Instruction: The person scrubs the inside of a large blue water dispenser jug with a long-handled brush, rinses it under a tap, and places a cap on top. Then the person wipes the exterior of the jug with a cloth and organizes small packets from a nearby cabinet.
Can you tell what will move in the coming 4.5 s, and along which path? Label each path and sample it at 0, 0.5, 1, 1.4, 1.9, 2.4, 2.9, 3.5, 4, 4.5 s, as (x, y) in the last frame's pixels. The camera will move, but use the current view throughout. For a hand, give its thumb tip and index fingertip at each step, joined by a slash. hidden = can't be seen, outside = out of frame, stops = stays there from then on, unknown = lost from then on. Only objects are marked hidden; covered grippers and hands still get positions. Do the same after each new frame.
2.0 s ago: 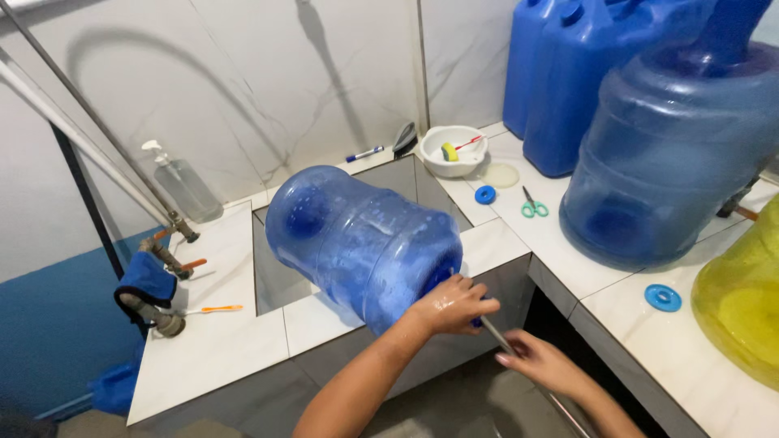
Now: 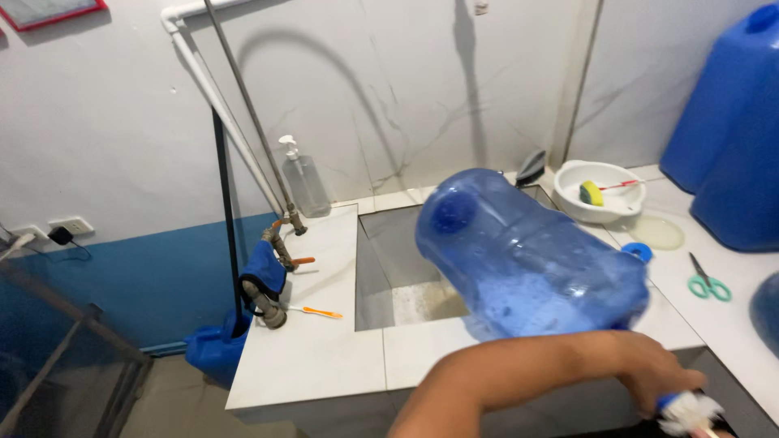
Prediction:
large translucent blue water jug: (533, 262) (505, 258) (483, 256) (465, 233) (461, 190) (477, 214) (517, 245) (504, 263) (487, 267) (472, 268)
long-handled bottle brush: hidden hidden (630, 312) (546, 158) (536, 233) (567, 273) stops

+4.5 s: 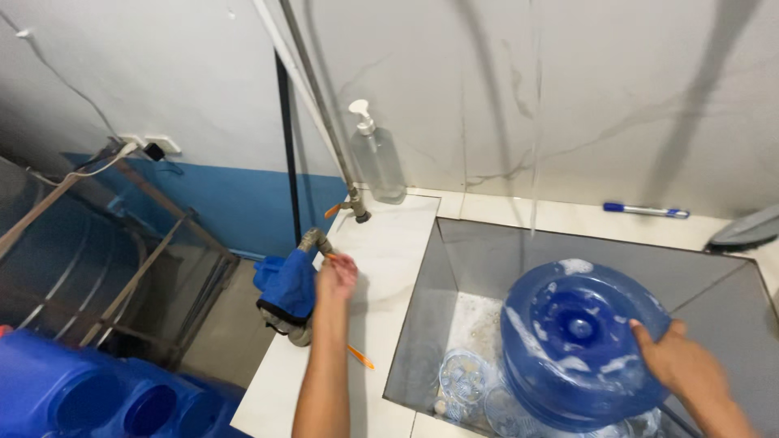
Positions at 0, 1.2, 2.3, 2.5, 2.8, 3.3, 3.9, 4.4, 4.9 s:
large translucent blue water jug: (582, 347) (562, 331) (566, 337) (556, 338) (587, 346) (572, 337) (590, 348) (648, 382) (653, 413)
left hand: (326, 246)/(338, 247) (560, 271)/(543, 242) (571, 307)/(569, 294) (577, 294)/(549, 290) (596, 335)/(584, 310) (576, 280)/(543, 264) (597, 293)/(555, 258) (572, 310)/(555, 318) (601, 346)/(591, 335)
right hand: (637, 322)/(679, 331) (532, 227)/(525, 237) (528, 218)/(525, 226) (524, 221)/(519, 229) (536, 226)/(531, 236) (533, 219)/(534, 234) (540, 229)/(537, 238) (671, 373)/(672, 360) outside

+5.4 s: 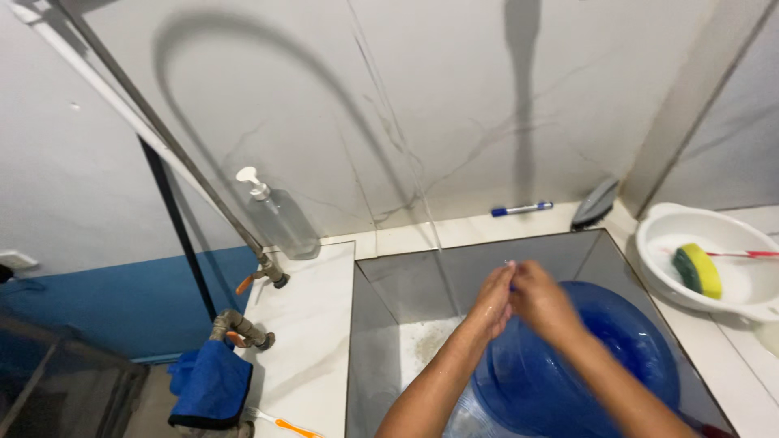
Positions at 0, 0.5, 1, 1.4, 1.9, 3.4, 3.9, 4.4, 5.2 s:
large translucent blue water jug: (578, 365) (578, 365) (578, 365) (578, 365) (578, 365) (578, 365) (578, 365) (572, 362) (524, 345)
blue cap with centre hole: (563, 309) (438, 261) (420, 255) (416, 255) (415, 252) (326, 263) hidden hidden (456, 363)
left hand: (503, 269)/(512, 271) (429, 256)/(433, 249) (413, 256)/(413, 240) (405, 248)/(414, 244) (403, 246)/(409, 239) (331, 260)/(328, 256) (281, 276)/(255, 277) (256, 341)/(218, 327) (452, 323)/(454, 326)
right hand: (520, 295)/(519, 279) (429, 230)/(426, 237) (425, 219)/(422, 229) (421, 222)/(418, 227) (420, 244)/(419, 240) (437, 229)/(432, 236) (433, 239)/(428, 244) (637, 337)/(664, 333) (567, 338)/(607, 325)

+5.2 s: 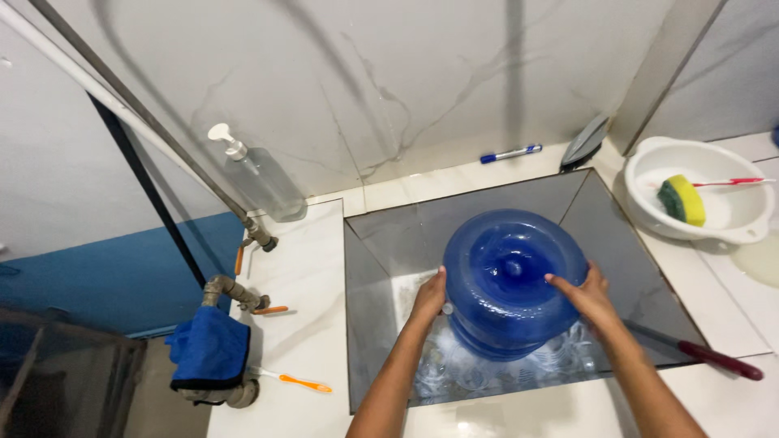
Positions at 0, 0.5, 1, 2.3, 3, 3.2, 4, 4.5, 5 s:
large translucent blue water jug: (511, 286) (594, 228) (547, 192) (406, 226) (465, 182) (507, 229) (458, 337) (286, 352) (191, 249)
blue cap with centre hole: (447, 308) (414, 201) (406, 286) hidden hidden (321, 248) hidden hidden hidden
left hand: (441, 271)/(443, 274) (406, 180)/(414, 179) (393, 247)/(419, 263) (408, 240)/(435, 236) (377, 241)/(405, 229) (330, 234)/(356, 217) (488, 364)/(470, 323) (376, 306)/(318, 244) (215, 91)/(172, 85)
right hand: (552, 276)/(590, 261) (750, 131)/(680, 145) (568, 218)/(524, 214) (549, 159)/(515, 151) (723, 131)/(665, 107) (679, 175)/(639, 163) (504, 262)/(467, 262) (431, 247)/(407, 255) (372, 234)/(366, 244)

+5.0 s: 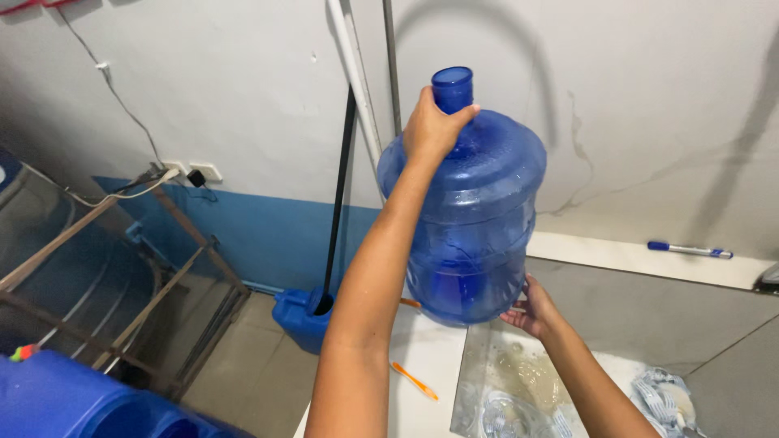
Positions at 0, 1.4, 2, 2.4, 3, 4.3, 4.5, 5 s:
large translucent blue water jug: (465, 213) hidden hidden hidden hidden (485, 230) stops
left hand: (481, 109)/(444, 98) outside unknown
right hand: (524, 272)/(509, 280) outside unknown

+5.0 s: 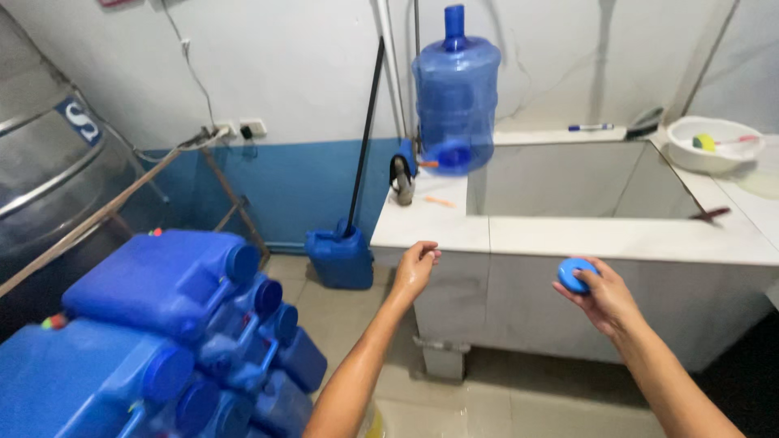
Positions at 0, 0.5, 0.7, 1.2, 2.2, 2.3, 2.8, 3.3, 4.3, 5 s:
blue jug cap: (578, 275) (560, 193) (515, 177) (539, 160) (529, 140) (525, 147) (520, 155) (519, 147) (436, 26) (440, 28)
orange lever of gooseneck tap: hidden (411, 137) (408, 135) (405, 156) hidden hidden hidden hidden hidden hidden
left hand: (433, 249)/(438, 241) (411, 125)/(409, 124) (410, 122)/(405, 126) (416, 150)/(415, 159) (529, 130)/(524, 110) (528, 139)/(520, 124) (514, 141)/(517, 141) (522, 135)/(519, 127) (446, 17)/(444, 8) (403, 169)/(400, 151)
right hand: (581, 268)/(574, 260) (560, 189)/(554, 181) (519, 172)/(513, 168) (540, 150)/(537, 150) (517, 138)/(515, 142) (516, 138)/(513, 144) (518, 129)/(514, 135) (518, 126)/(514, 131) (525, 151)/(524, 158) (521, 151)/(517, 157)

